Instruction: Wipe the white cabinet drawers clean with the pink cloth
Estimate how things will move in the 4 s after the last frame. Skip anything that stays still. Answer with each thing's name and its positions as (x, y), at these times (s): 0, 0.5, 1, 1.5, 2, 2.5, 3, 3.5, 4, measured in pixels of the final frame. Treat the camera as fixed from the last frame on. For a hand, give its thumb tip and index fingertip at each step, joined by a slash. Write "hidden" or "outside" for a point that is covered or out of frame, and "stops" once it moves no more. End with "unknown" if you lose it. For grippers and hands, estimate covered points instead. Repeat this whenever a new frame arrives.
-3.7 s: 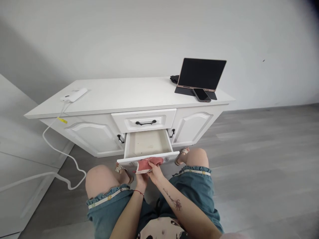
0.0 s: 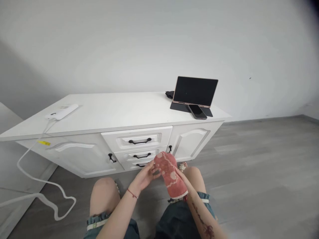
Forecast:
pink patterned cloth: (170, 175) (159, 202) (155, 221) (149, 213) (144, 198) (143, 194) (142, 190) (142, 198) (165, 190)
left hand: (153, 162)/(155, 161) (153, 198)/(147, 184) (142, 214)/(141, 201) (135, 204)/(138, 197) (135, 187)/(137, 184) unknown

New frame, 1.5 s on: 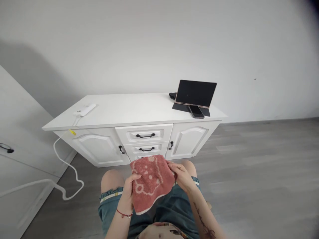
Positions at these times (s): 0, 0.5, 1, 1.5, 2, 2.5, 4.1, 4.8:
pink patterned cloth: (152, 182) (148, 172) (147, 169) (147, 167) (148, 170) (164, 165) (164, 166) (184, 168)
left hand: (142, 176)/(144, 172) (142, 165)/(143, 163) unknown
right hand: (169, 166)/(164, 169) (162, 161)/(157, 160) (159, 155)/(155, 146) (169, 141)/(166, 136) (152, 154)/(153, 152) (160, 148)/(160, 155) (165, 158)/(159, 160) (185, 166)/(177, 162)

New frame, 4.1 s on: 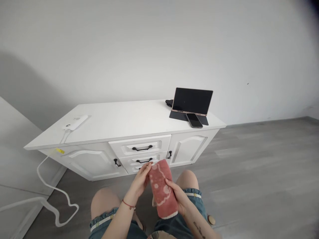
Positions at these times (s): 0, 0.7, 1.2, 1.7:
pink patterned cloth: (163, 189) (185, 189) hidden hidden
white drawer with black handle: (142, 146) (141, 149) (142, 172) (142, 185)
left hand: (150, 163)/(151, 162) (141, 151)/(140, 152) (142, 173)/(140, 175) (143, 185)/(140, 191)
right hand: (164, 179)/(158, 181) (187, 187)/(177, 181) unknown

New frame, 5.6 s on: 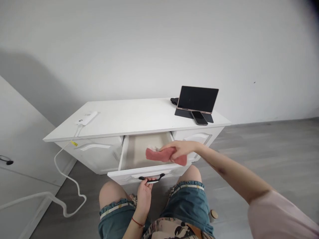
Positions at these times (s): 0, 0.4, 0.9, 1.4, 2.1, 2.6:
pink patterned cloth: (166, 155) (175, 162) (159, 170) (143, 178) (176, 175) hidden
right hand: (173, 161)/(159, 154) (184, 172)/(175, 161) unknown

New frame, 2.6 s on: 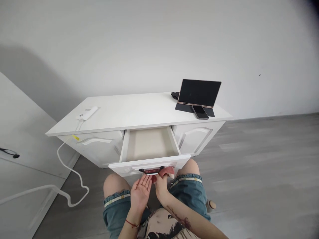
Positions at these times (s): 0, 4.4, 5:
white drawer with black handle: (151, 167) (148, 137) (148, 137)
left hand: (140, 180)/(143, 174) (150, 152)/(148, 152) (151, 154)/(150, 153)

